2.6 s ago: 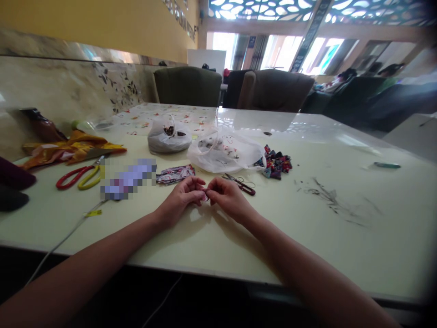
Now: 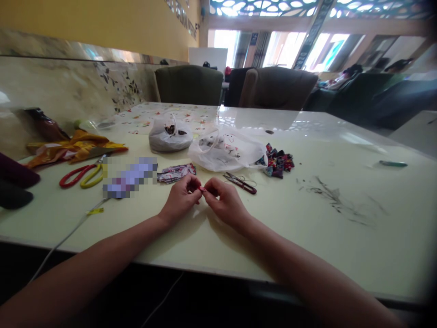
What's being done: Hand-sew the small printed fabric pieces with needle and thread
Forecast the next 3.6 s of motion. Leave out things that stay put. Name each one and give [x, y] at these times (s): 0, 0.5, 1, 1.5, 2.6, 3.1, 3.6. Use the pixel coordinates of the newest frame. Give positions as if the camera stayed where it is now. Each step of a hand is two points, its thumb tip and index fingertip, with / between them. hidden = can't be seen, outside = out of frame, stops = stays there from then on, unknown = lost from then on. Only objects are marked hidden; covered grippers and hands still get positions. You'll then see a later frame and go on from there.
left hand: [205, 190]/[200, 188] [204, 186]/[195, 186] [204, 185]/[201, 181] [203, 187]/[201, 186] [198, 183]/[198, 185] [203, 186]/[199, 184] [201, 187]/[199, 185]
right hand: [205, 192]/[207, 196] [204, 193]/[205, 197] [204, 188]/[204, 192] [205, 190]/[207, 194] [214, 186]/[214, 187] [204, 187]/[208, 193] [203, 187]/[206, 194]

